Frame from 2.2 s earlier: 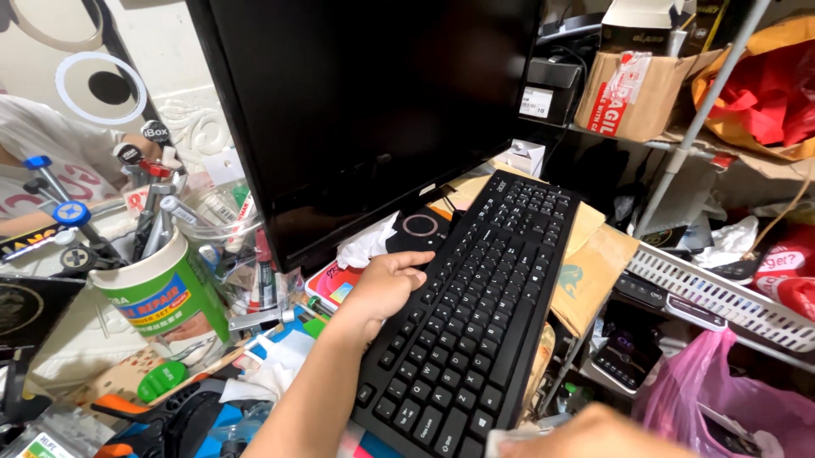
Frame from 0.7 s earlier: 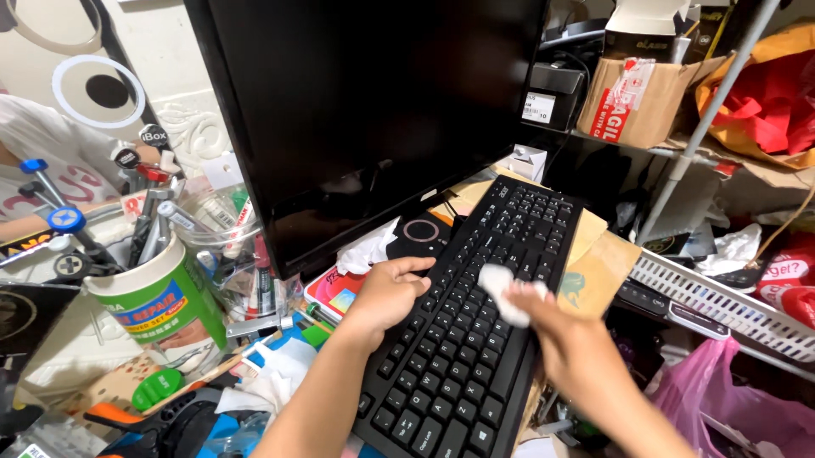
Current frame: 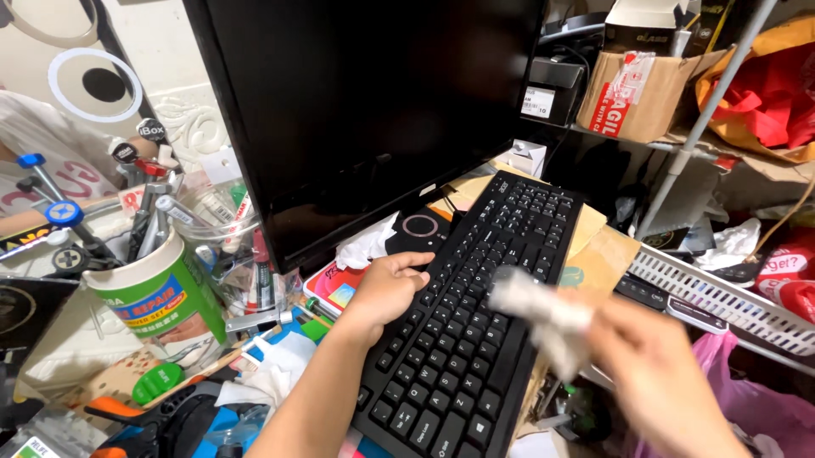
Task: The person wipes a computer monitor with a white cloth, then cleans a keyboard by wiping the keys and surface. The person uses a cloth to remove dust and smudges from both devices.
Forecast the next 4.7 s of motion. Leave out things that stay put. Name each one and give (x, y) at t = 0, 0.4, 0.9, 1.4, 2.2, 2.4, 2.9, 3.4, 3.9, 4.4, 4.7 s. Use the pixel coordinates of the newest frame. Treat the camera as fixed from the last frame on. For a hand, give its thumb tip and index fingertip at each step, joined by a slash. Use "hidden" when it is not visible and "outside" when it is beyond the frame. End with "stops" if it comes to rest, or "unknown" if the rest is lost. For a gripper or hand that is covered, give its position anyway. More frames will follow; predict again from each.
white cleaning cloth: (545, 316) (510, 340) (552, 243) (498, 299) (475, 225) (415, 330) (478, 210) (396, 352) (535, 198) (510, 194) (472, 201)
left hand: (426, 279)/(433, 259) (424, 278)/(432, 257) (427, 277)/(434, 256) (423, 279)/(432, 260) (426, 279)/(433, 260) (421, 275)/(432, 261) (407, 245)/(434, 259) (392, 233)/(419, 247) (429, 275)/(435, 261) stops
right hand: (570, 339)/(544, 315) (551, 368)/(526, 348) (583, 262)/(560, 247) (513, 339)/(483, 312) (496, 257)/(476, 240) (458, 361)/(425, 339) (500, 216)/(480, 204) (454, 354)/(407, 344) (552, 225)/(533, 199) (530, 202)/(509, 186) (494, 216)/(475, 202)

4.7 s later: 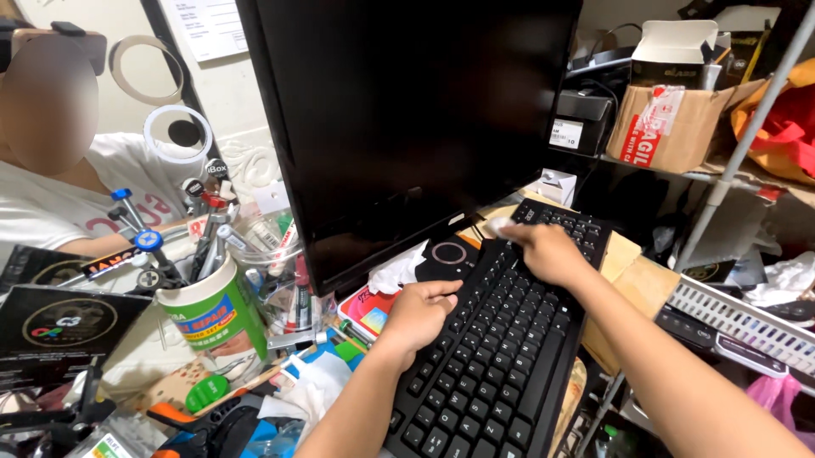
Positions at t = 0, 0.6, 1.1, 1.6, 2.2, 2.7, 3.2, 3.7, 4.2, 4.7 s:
white cleaning cloth: (500, 228) (567, 213) (541, 227) (512, 212) (579, 209) (551, 259) (576, 226) (619, 206) (606, 221) (586, 247)
right hand: (523, 243)/(504, 229) (585, 228)/(565, 209) (567, 230)/(542, 223) (530, 219)/(509, 209) (600, 218)/(579, 201) (577, 257)/(554, 250) (599, 251)/(579, 232) (632, 217)/(615, 202) (622, 239)/(606, 217) (614, 283)/(596, 255)

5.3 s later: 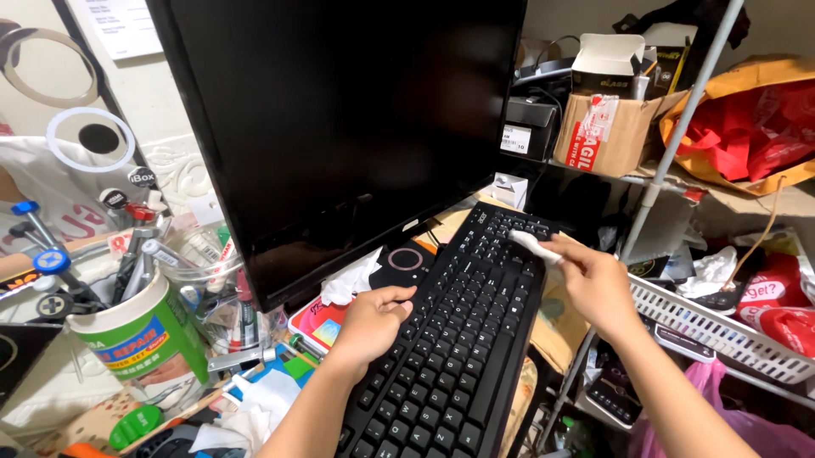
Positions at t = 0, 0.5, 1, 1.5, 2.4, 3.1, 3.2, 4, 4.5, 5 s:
white cleaning cloth: (535, 247) (517, 302) (494, 382) (483, 380) (511, 257) (498, 272) (540, 215) (449, 237) (493, 246) (527, 217)
right hand: (560, 264)/(544, 244) (544, 337)/(524, 318) (541, 399)/(520, 394) (523, 410)/(511, 407) (543, 271)/(525, 262) (531, 279)/(498, 263) (551, 226)/(533, 210) (471, 251)/(453, 241) (520, 249)/(496, 246) (543, 233)/(530, 222)

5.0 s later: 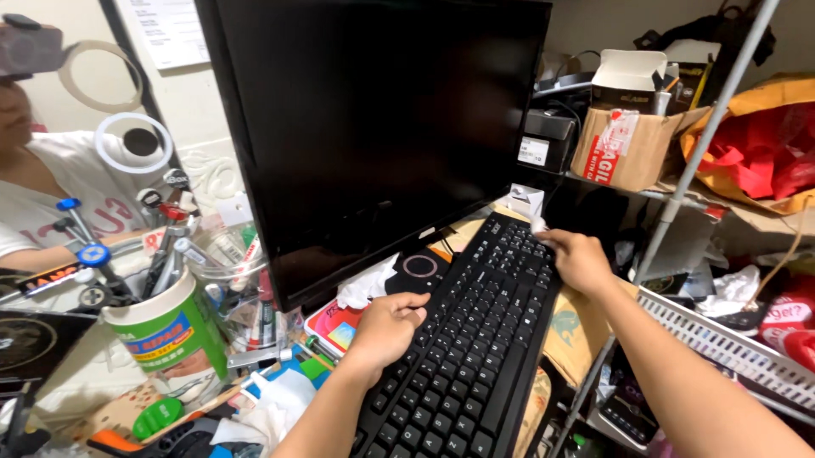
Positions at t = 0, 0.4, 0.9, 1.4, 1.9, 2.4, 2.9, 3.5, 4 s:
white cleaning cloth: (540, 230) (495, 277) (498, 244) (419, 308) (471, 268) (452, 312) (456, 347) (483, 328) (414, 367)
left hand: (423, 313)/(427, 299) (423, 310)/(427, 296) (421, 310)/(425, 296) (399, 285)/(426, 301) (389, 277)/(427, 299) (389, 279)/(424, 299) (390, 282)/(423, 301) (397, 286)/(424, 302) (397, 287)/(423, 303)
right hand: (556, 247)/(542, 235) (513, 303)/(493, 289) (514, 255)/(493, 244) (442, 337)/(409, 325) (499, 282)/(475, 266) (474, 344)/(442, 317) (497, 344)/(464, 334) (507, 364)/(483, 339) (464, 386)/(435, 369)

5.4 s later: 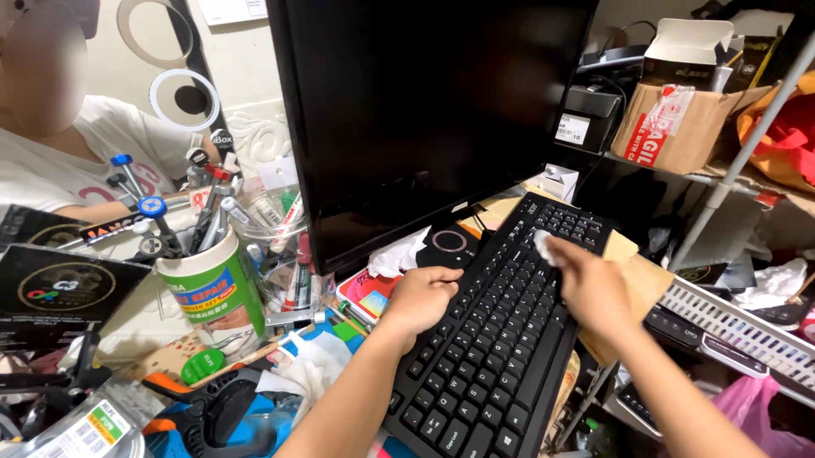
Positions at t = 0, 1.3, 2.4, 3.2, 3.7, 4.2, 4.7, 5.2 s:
white cleaning cloth: (546, 247) (573, 244) (562, 247) (467, 395) (519, 249) (443, 362) (510, 260) (440, 413)
right hand: (563, 263)/(550, 238) (591, 256)/(588, 228) (594, 267)/(576, 245) (511, 430)/(470, 403) (538, 271)/(521, 255) (488, 374)/(457, 366) (529, 291)/(506, 276) (496, 393)/(461, 380)

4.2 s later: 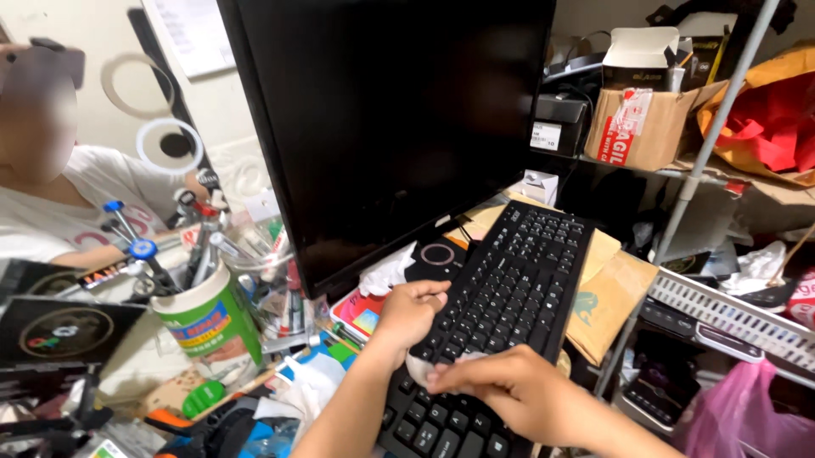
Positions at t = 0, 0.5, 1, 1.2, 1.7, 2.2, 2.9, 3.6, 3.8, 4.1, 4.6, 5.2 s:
white cleaning cloth: (428, 371) (490, 268) (428, 421) (489, 270) (452, 354) (510, 332) (521, 298) (447, 377) (452, 420) (497, 257) (400, 403) (512, 253)
left hand: (444, 297)/(450, 286) (445, 298)/(450, 286) (445, 299)/(449, 287) (445, 297)/(449, 287) (444, 299)/(448, 286) (447, 300)/(451, 287) (448, 299)/(452, 289) (447, 299)/(452, 289) (446, 299)/(451, 288) (444, 296)/(450, 287) (430, 282)/(450, 288) (445, 298)/(448, 287)
right hand: (473, 380)/(441, 375) (510, 297)/(488, 284) (480, 398)/(445, 387) (511, 282)/(494, 269) (485, 361)/(465, 354) (516, 323)/(500, 295) (528, 278)/(532, 280) (462, 405)/(422, 375) (504, 402)/(459, 386) (524, 272)/(503, 256) (420, 437)/(395, 422) (528, 261)/(517, 253)

